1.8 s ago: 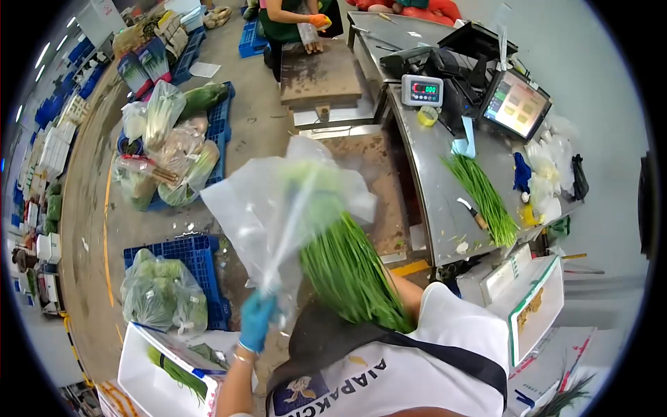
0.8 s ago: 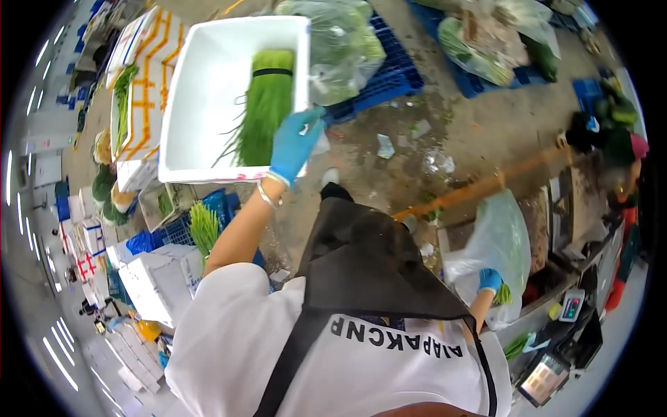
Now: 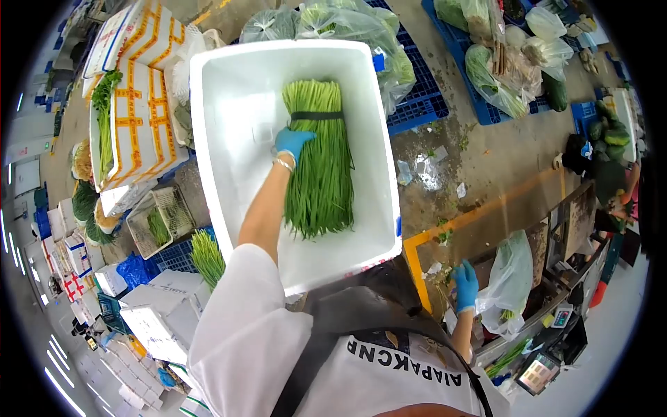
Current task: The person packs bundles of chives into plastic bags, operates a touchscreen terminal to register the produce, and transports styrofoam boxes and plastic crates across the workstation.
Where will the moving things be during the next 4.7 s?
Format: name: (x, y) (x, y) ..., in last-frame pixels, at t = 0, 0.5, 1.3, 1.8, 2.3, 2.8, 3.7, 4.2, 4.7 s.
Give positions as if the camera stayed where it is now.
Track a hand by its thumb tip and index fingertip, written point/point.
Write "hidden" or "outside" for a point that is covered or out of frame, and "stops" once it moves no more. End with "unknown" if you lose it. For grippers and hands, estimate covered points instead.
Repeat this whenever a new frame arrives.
clear plastic bag: (508, 284) (508, 284) (508, 284) (508, 284) (508, 284) (508, 284) (508, 284) (523, 303) (536, 285)
banded bundle of chives: (317, 154) (292, 150) (312, 179) (315, 170) hidden hidden (426, 336) (450, 307) (478, 276)
white styrofoam box with blue tape: (296, 162) (296, 162) (296, 162) (296, 162) (282, 187) (265, 154) (362, 160) stops
black band: (316, 116) (267, 230) (247, 241) (252, 246) hidden hidden (449, 345) (483, 308) (506, 289)
left hand: (313, 134)/(304, 131) (290, 232)/(250, 210) (278, 260)/(241, 235) (281, 287)/(240, 268) (211, 241)/(138, 208) (186, 204)/(168, 193) (493, 317)/(512, 305) (534, 301)/(532, 298) (541, 295)/(541, 291)
right hand: (461, 269)/(462, 262) (362, 198)/(353, 130) (354, 224)/(335, 200) (339, 243)/(330, 207) unknown

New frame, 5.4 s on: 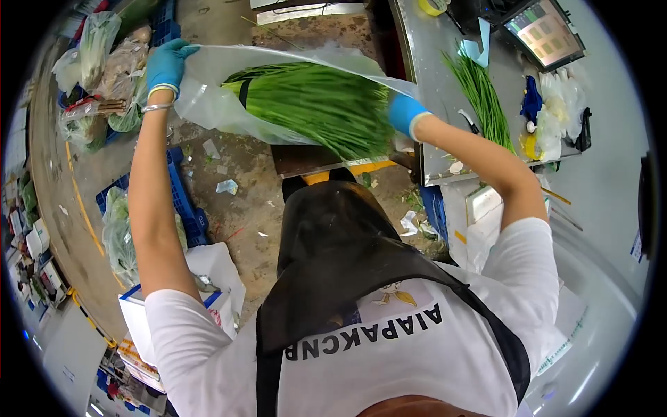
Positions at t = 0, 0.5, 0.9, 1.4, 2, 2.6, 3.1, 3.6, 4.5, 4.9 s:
clear plastic bag: (292, 94) (309, 134) (313, 125) (313, 123) (293, 117) (298, 120) stops
banded bundle of chives: (307, 104) (309, 123) (301, 131) (301, 131) (301, 131) (301, 137) (278, 138) (289, 135) (280, 137) (280, 140)
black band: (244, 94) (265, 138) (265, 142) (265, 142) (265, 142) (264, 139) (257, 135) (265, 131) (269, 129) (267, 160)
left hand: (195, 51)/(193, 50) (220, 121)/(214, 125) (222, 154)/(205, 141) (303, 187)/(297, 166) (229, 126)/(218, 119) (271, 150)/(261, 143) (264, 147)/(259, 151) (269, 143)/(263, 147) (267, 140)/(264, 141) (266, 158)/(263, 160)
right hand: (399, 118)/(399, 116) (417, 110)/(417, 111) (363, 138)/(359, 133) (320, 188)/(318, 182) (229, 114)/(225, 93) (370, 143)/(370, 134) (474, 133)/(477, 126) (333, 123)/(330, 118) (273, 130)/(281, 130) (319, 64)/(319, 62)

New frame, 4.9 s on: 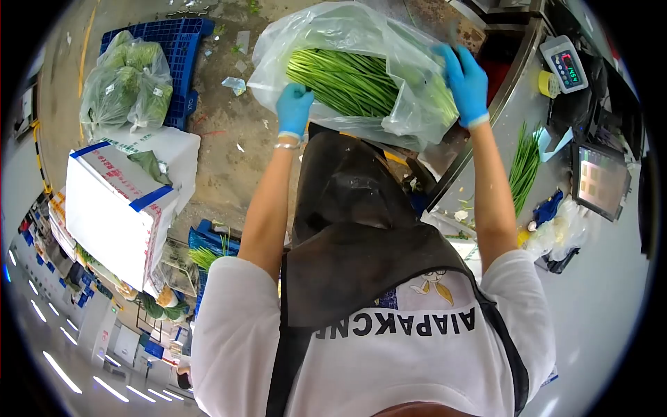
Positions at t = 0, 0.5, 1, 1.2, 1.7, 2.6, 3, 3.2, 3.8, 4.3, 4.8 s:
clear plastic bag: (352, 71) (352, 71) (352, 71) (352, 71) (360, 74) (374, 67) (374, 67) (374, 67) (374, 67) (372, 90) (368, 70)
black band: (307, 91) (386, 165) hidden hidden hidden hidden hidden hidden hidden hidden hidden
handful of chives: hidden hidden hidden hidden (335, 80) (396, 82) (502, 92) (551, 190) (507, 181) (520, 197) (520, 197)
left hand: (312, 91)/(307, 90) (456, 222)/(466, 228) (472, 213)/(479, 196) (392, 160)/(391, 147) (264, 77)/(256, 75) (324, 78)/(246, 25) (505, 187)/(498, 85) (528, 224)/(581, 181) (467, 226)/(502, 205) (273, 98)/(273, 96) (258, 97)/(263, 92)
right hand: (450, 55)/(447, 52) (489, 189)/(517, 166) (449, 284)/(447, 279) (459, 263)/(460, 259) (303, 84)/(316, 53) (397, 81)/(402, 46) (560, 161)/(570, 110) (579, 226)/(584, 203) (513, 236)/(511, 227) (377, 127)/(381, 96) (303, 74)/(306, 56)

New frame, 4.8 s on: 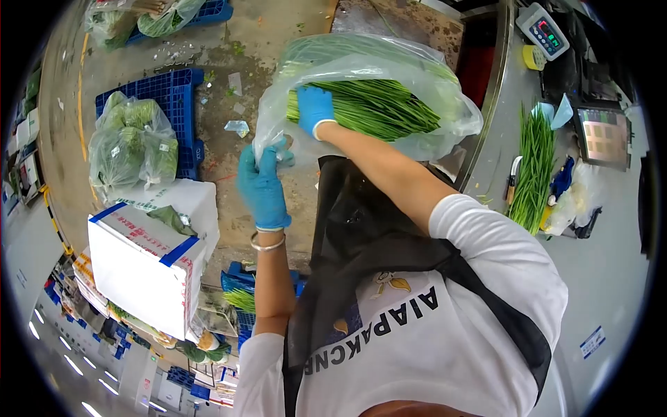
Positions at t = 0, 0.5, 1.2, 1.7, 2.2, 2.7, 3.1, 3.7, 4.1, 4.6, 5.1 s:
clear plastic bag: (367, 99) (388, 105) (407, 124) (408, 117) (406, 121) (365, 106) (370, 96) (390, 100) stops
handful of chives: (354, 107) (402, 113) (519, 177) (523, 166) (528, 172) stops
left hand: (271, 148)/(274, 142) (295, 144)/(296, 135) (315, 142)/(313, 137) (320, 144)/(284, 138) (357, 171)/(285, 161) (322, 141)/(301, 127) (279, 149)/(280, 135) (372, 156)/(345, 130) (509, 188)/(509, 175) (542, 186)/(546, 176) (533, 185)/(534, 176)
right hand: (304, 110)/(302, 91) (419, 140)/(421, 98) (571, 247)/(576, 229) (539, 229)/(532, 215) (458, 65)/(451, 60) (378, 34)/(384, 32) (314, 108)/(305, 102) (441, 195)/(439, 190) (516, 242)/(512, 251) (578, 209)/(572, 205) (610, 150)/(608, 150)

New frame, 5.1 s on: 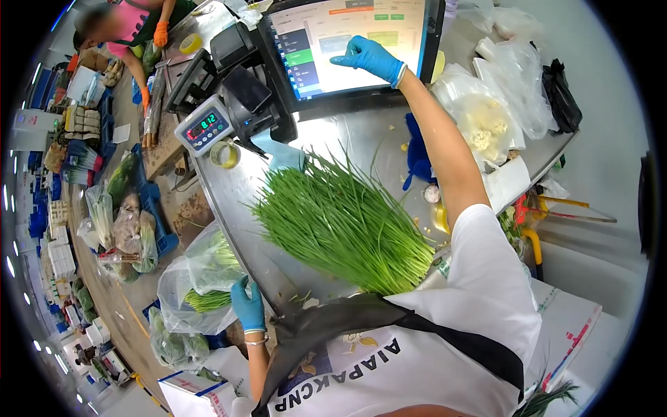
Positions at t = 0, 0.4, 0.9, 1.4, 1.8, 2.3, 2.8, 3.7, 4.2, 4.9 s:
clear plastic bag: (201, 281) (201, 281) (201, 281) (201, 281) (201, 281) (205, 288) (185, 297) (187, 302) (194, 305) (186, 297)
banded bundle of chives: (214, 256) (214, 256) (214, 256) (214, 256) (214, 256) (214, 256) (187, 267) (187, 278) (193, 278) (187, 277)
banded bundle of chives: (208, 300) (208, 300) (208, 300) (208, 300) (208, 300) (208, 300) (187, 302) (193, 310) (197, 311) (186, 304)
left hand: (254, 284)/(246, 278) (258, 284)/(250, 277) (258, 285)/(251, 278) (254, 292)/(246, 285) (256, 320)/(244, 315) (175, 312)/(171, 317) (138, 346)/(140, 341) (155, 349)/(151, 339) (184, 338)/(173, 324) (182, 327)/(185, 316)
right hand: (333, 66)/(352, 59) (336, 100)/(354, 95) (331, 92)/(354, 91) (347, 105)/(363, 111) (284, 254)/(275, 236) (210, 305)/(202, 278) (207, 273)/(203, 255) (200, 287)/(195, 282) (198, 328)/(201, 325) (183, 319)/(183, 316)

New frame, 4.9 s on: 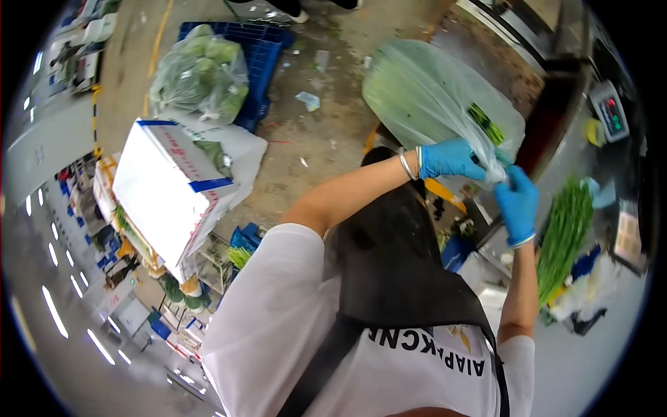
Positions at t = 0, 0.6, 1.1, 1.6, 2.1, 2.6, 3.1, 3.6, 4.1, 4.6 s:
clear plastic bag: (443, 106) (457, 112) (449, 118) (448, 114) (448, 114) (448, 114) (448, 114) (448, 114) (445, 118) (438, 114)
banded bundle of chives: (459, 89) (492, 117) (484, 119) (484, 119) (484, 119) (484, 119) (484, 119) (484, 119) (475, 111) (468, 118)
banded bundle of chives: (438, 115) (427, 108) (421, 115) (421, 115) (421, 115) (421, 115) (421, 115) (421, 115) (421, 121) (412, 119)
small printed label: hidden hidden hidden hidden (618, 199) (615, 188) (613, 182) (543, 106) hidden hidden
left hand: (480, 176)/(487, 164) (466, 150)/(471, 140) (437, 177)/(448, 175) (516, 201)/(520, 183) (615, 195)/(603, 188) (610, 192)/(610, 190) (603, 184)/(604, 177) (539, 220)/(538, 212) (429, 272)/(428, 265) (285, 256)/(286, 250)
right hand: (502, 178)/(502, 173) (501, 165)/(493, 153) (486, 146)/(485, 147) (562, 200)/(561, 189) (613, 228)/(614, 224) (615, 193)/(615, 191) (618, 182)/(619, 179) (544, 112)/(543, 111) (489, 130)/(497, 107) (447, 147)/(460, 132)

